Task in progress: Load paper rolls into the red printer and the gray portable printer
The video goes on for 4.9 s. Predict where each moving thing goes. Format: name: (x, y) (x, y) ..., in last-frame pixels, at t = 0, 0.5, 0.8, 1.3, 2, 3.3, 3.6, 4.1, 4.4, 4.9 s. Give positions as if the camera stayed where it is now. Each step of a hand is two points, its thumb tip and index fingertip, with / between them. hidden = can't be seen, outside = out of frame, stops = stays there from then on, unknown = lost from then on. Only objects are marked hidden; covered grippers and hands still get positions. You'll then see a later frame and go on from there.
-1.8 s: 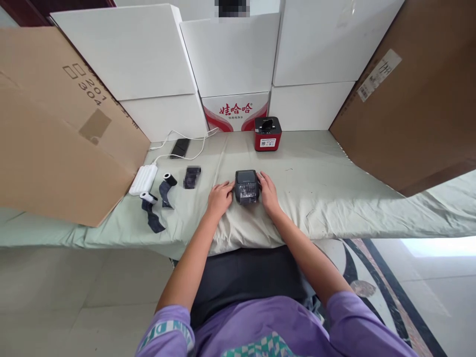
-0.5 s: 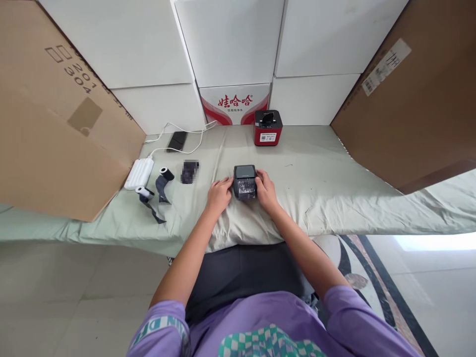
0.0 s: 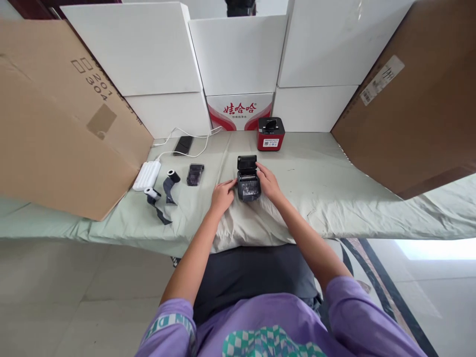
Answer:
thin black paper roll: (248, 183) (248, 183) (249, 183) (249, 179) (249, 174) (293, 165) stops
black paper roll with short tail: (195, 174) (195, 174) (195, 174) (195, 174) (195, 174) (195, 174) (195, 174) (198, 167) (209, 163) (240, 171)
left hand: (229, 191)/(238, 179) (228, 190)/(237, 180) (228, 190)/(237, 180) (229, 189)/(237, 180) (229, 190)/(237, 180) (226, 188)/(233, 178) (222, 183)/(225, 175) (204, 170)/(195, 161) (206, 152)/(216, 155) (233, 158)/(244, 164)
right hand: (257, 171)/(253, 164) (253, 177)/(251, 174) (253, 181)/(250, 177) unknown

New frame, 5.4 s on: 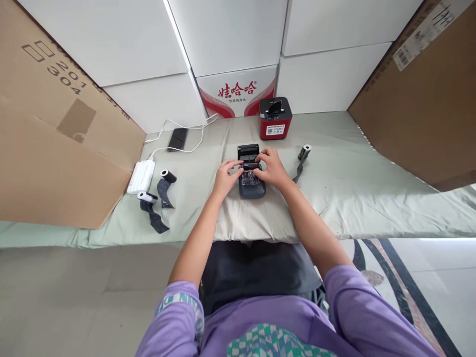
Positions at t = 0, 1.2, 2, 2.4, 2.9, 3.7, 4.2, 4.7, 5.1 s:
gray portable printer: (251, 182) (252, 182) (252, 181) (252, 181) (252, 181) (252, 180) (279, 168) (314, 162) (314, 162)
thin black paper roll: (303, 157) (303, 157) (304, 156) (270, 129) (181, 193) (183, 189) stops
left hand: (242, 169)/(243, 162) (245, 172)/(243, 160) (245, 174)/(242, 161) (245, 174)/(244, 161) (247, 174)/(244, 161) (244, 173)/(243, 163) (243, 172)/(244, 164) (240, 166)/(241, 160) (267, 113)/(267, 111)
right hand: (256, 170)/(254, 165) (256, 170)/(252, 161) (312, 153)/(302, 145) (264, 124)/(265, 122) (183, 183)/(180, 179) (251, 190)/(265, 169) (269, 180)/(293, 161) (304, 159)/(343, 139) (277, 117)/(284, 114)

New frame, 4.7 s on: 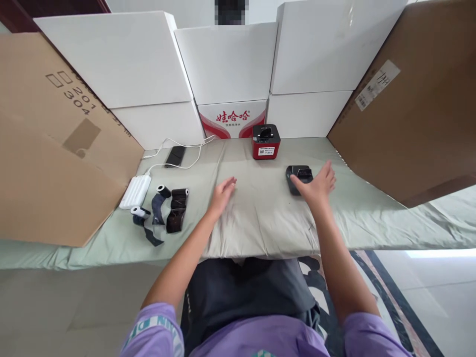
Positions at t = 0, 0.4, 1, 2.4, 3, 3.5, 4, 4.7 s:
red printer: (266, 142) (266, 141) (253, 169) (244, 194) stops
left hand: (234, 182)/(235, 176) (258, 136)/(259, 134) (239, 176)/(240, 167) (228, 196)/(228, 185) (227, 194)/(229, 190) unknown
right hand: (291, 176)/(322, 161) (267, 139)/(273, 137) (258, 180)/(266, 168) (269, 176)/(259, 176) (263, 169)/(258, 171) stops

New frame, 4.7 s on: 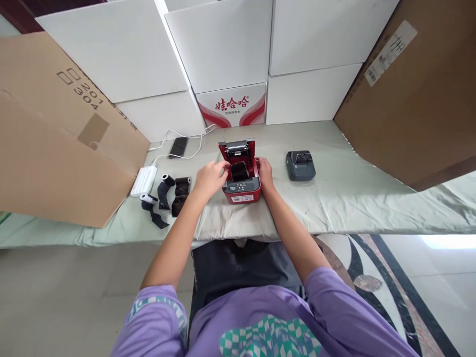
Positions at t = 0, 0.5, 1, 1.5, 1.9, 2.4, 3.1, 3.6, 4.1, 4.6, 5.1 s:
white paper roll with dark tail: (239, 172) (240, 174) (191, 171) (198, 177) stops
thick black paper roll with long tail: (166, 184) (166, 184) (166, 184) (166, 184) (166, 184) (166, 182) (176, 160) (211, 184) (222, 176) (231, 169) (239, 173)
left hand: (227, 171)/(231, 168) (238, 176)/(242, 174) (195, 174)/(196, 164) (202, 179)/(203, 169) (222, 157)/(220, 144) (172, 178)/(166, 172) (176, 165)/(171, 157) (209, 168)/(213, 159) unknown
right hand: (260, 157)/(255, 160) (260, 156)/(254, 161) (260, 158)/(254, 162) (259, 157)/(254, 161) (258, 154)/(255, 146) (256, 155)/(255, 148) (257, 156)/(256, 150) stops

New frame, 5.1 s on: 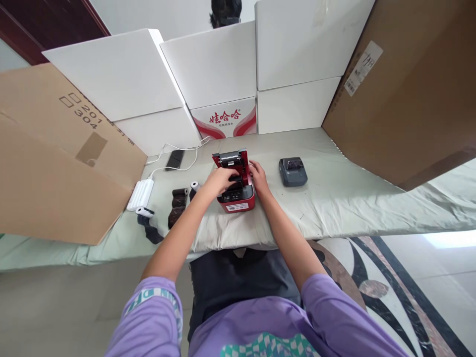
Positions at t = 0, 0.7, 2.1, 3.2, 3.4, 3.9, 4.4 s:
gray portable printer: (293, 172) (293, 172) (293, 172) (253, 182) (238, 190) stops
red printer: (237, 188) (235, 188) (237, 140) stops
left hand: (236, 182)/(241, 177) (217, 172)/(221, 166) unknown
right hand: (249, 163)/(247, 160) (248, 166)/(245, 166) (239, 149)/(245, 132) (249, 194)/(267, 176) (232, 200)/(250, 186) (232, 204)/(247, 185) (233, 203)/(247, 184)

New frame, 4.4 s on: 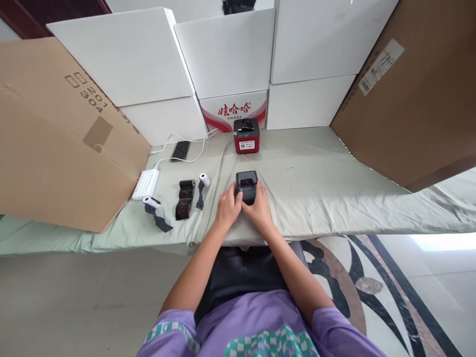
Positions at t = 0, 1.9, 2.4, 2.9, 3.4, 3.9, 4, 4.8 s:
thin black paper roll: (186, 194) (186, 194) (186, 194) (219, 182) (245, 188) (250, 187) (249, 187) (250, 195)
black paper roll with short tail: hidden (155, 181) (162, 197) stops
right hand: (242, 198)/(256, 179) (161, 186)/(157, 181) (183, 183)/(182, 180) (220, 176)/(214, 170) (254, 182)/(246, 179) (257, 182)/(244, 182) (260, 180)/(248, 184) (254, 178)/(249, 171)

